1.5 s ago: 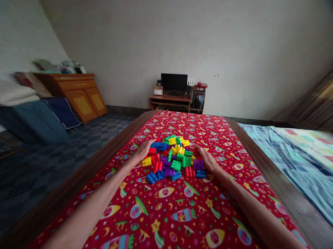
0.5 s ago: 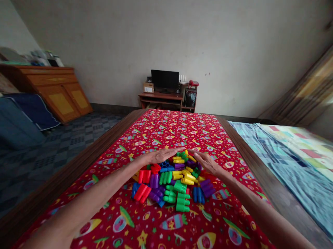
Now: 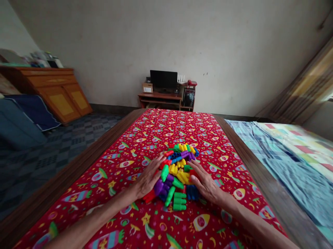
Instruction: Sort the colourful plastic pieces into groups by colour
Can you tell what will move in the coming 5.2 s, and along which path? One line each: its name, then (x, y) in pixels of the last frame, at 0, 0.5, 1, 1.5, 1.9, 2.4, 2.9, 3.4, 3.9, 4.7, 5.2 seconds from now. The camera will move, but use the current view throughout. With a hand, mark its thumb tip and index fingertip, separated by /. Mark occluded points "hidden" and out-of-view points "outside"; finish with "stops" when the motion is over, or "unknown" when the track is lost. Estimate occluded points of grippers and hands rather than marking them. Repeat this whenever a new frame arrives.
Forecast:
pile of colourful plastic pieces: (175, 176) (174, 184) (175, 171) stops
blue plastic piece: hidden hidden (193, 157) (210, 138) (208, 137) stops
blue plastic piece: hidden hidden hidden hidden hidden hidden (171, 162) (214, 133) (215, 140) stops
blue plastic piece: hidden hidden hidden hidden hidden hidden hidden hidden (177, 163) (172, 158) (177, 154)
blue plastic piece: hidden hidden hidden hidden hidden hidden hidden (172, 164) (172, 164) (170, 156) (169, 151)
left hand: (160, 173)/(165, 161) (170, 155)/(176, 154) (158, 147)/(165, 151) (160, 148)/(165, 153) (160, 149)/(165, 152) (160, 149)/(165, 153) (160, 149)/(165, 152) (160, 149)/(165, 152) (160, 149)/(165, 152) (160, 149)/(165, 151) (171, 152)/(169, 153)
right hand: (192, 178)/(188, 164) (189, 152)/(185, 151) (196, 162)/(191, 159) (212, 141)/(209, 136) (197, 143)/(193, 142) (179, 157)/(181, 158) (171, 163)/(168, 161) (215, 134)/(214, 133) (217, 136)/(216, 133) (175, 159)/(174, 160) (177, 156)/(175, 156)

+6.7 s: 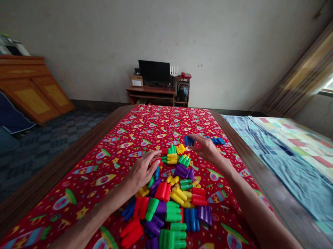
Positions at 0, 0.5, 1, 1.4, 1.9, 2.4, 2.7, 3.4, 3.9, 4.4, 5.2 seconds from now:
blue plastic piece: (189, 141) (210, 139) stops
yellow plastic piece: (181, 149) (181, 149) (182, 151) (193, 147) stops
green plastic piece: (184, 160) (184, 160) (184, 160) (184, 160) (182, 162) (203, 145) (211, 150) hidden hidden (217, 155) (220, 154)
left hand: (159, 160)/(162, 153) (156, 161)/(162, 156) (173, 157)/(177, 154) (171, 163)/(175, 169) (169, 161)/(175, 166) stops
right hand: (191, 147)/(186, 139) (207, 139)/(206, 136) (181, 154)/(175, 155) (194, 141)/(195, 147) (183, 166)/(177, 162) (204, 143)/(198, 141) (213, 147)/(207, 146) (207, 152)/(203, 147) (197, 152)/(188, 143) (219, 158)/(213, 159) (192, 151)/(187, 145)

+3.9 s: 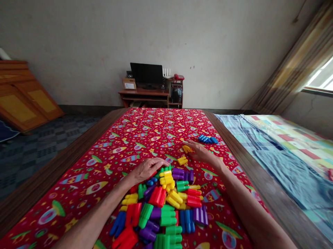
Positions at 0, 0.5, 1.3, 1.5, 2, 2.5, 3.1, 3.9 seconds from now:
yellow plastic piece: (187, 149) (188, 148) (188, 148) (188, 148) (188, 148) (186, 150) (200, 165) (202, 164)
yellow plastic piece: (183, 160) (183, 160) (183, 160) (183, 164) (194, 147) hidden hidden (210, 166)
right hand: (191, 153)/(182, 144) (213, 157)/(207, 158) (186, 152)/(181, 147) (181, 166)/(175, 168) (194, 147)/(194, 151) (186, 152)/(182, 151) (200, 167)/(195, 165) (202, 142)/(200, 134)

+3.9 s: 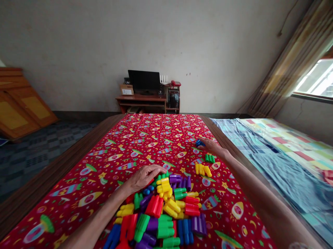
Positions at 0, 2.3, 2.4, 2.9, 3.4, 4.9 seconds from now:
purple plastic piece: (175, 180) (175, 180) (175, 180) (189, 163) (201, 149) (196, 152)
left hand: (161, 170)/(166, 175) (161, 170)/(166, 175) (161, 170)/(166, 175) (164, 178)/(169, 172) (162, 175)/(165, 177) (162, 174)/(165, 178)
right hand: (199, 147)/(197, 139) (206, 145)/(204, 146) (206, 145)/(206, 146) (172, 183)/(167, 181) (200, 148)/(201, 152) (212, 162)/(206, 160)

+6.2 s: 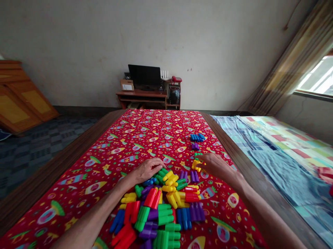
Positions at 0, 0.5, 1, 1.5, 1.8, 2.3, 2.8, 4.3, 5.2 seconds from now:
yellow plastic piece: (202, 163) (208, 171) (207, 170) (201, 171) stops
yellow plastic piece: (169, 176) (169, 176) (169, 176) (183, 165) (191, 158) (214, 168) (208, 171) hidden (208, 169)
yellow plastic piece: hidden hidden hidden hidden (171, 185) (171, 185) (174, 168) (208, 173) (209, 161)
left hand: (162, 166)/(164, 169) (161, 166)/(164, 169) (161, 166)/(164, 169) (167, 173)/(168, 173) (165, 172)/(167, 174) (169, 189)/(173, 182) (176, 175)/(175, 165) (175, 181)/(175, 175) (175, 173)/(177, 169)
right hand: (198, 164)/(196, 163) (205, 173)/(198, 167) (207, 166)/(206, 172) (167, 183)/(165, 175) (192, 159)/(192, 159) (215, 162)/(213, 164) (205, 165)/(200, 163) (202, 175)/(198, 175) (212, 170)/(208, 156)

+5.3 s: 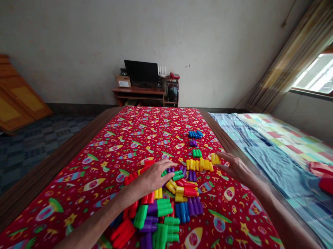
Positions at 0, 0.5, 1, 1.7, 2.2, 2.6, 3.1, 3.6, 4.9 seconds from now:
yellow plastic piece: (215, 159) (213, 166) stops
green plastic piece: (178, 176) (179, 177) (181, 181) (206, 152) (205, 152) (205, 153) (205, 153) (205, 153) hidden
purple plastic piece: (183, 170) (183, 170) (183, 170) (183, 170) (183, 170) (180, 173) (179, 173) (204, 143) hidden
purple plastic piece: hidden hidden (168, 174) (168, 177) (169, 178) (170, 177) (167, 172) (167, 171) (192, 144)
left hand: (173, 174)/(177, 167) (174, 185)/(182, 171) (171, 175)/(174, 174) (169, 181)/(172, 171) (161, 169)/(162, 162) (167, 181)/(172, 173) (166, 173)/(168, 170) (167, 172)/(172, 166) (167, 163)/(169, 153)
right hand: (220, 167)/(216, 155) (218, 170)/(214, 158) (178, 185)/(178, 179) (209, 154)/(201, 146) (201, 151)/(196, 148) (177, 176)/(179, 173) (179, 174)/(175, 172) (204, 145)/(200, 141) (195, 151)/(188, 142)

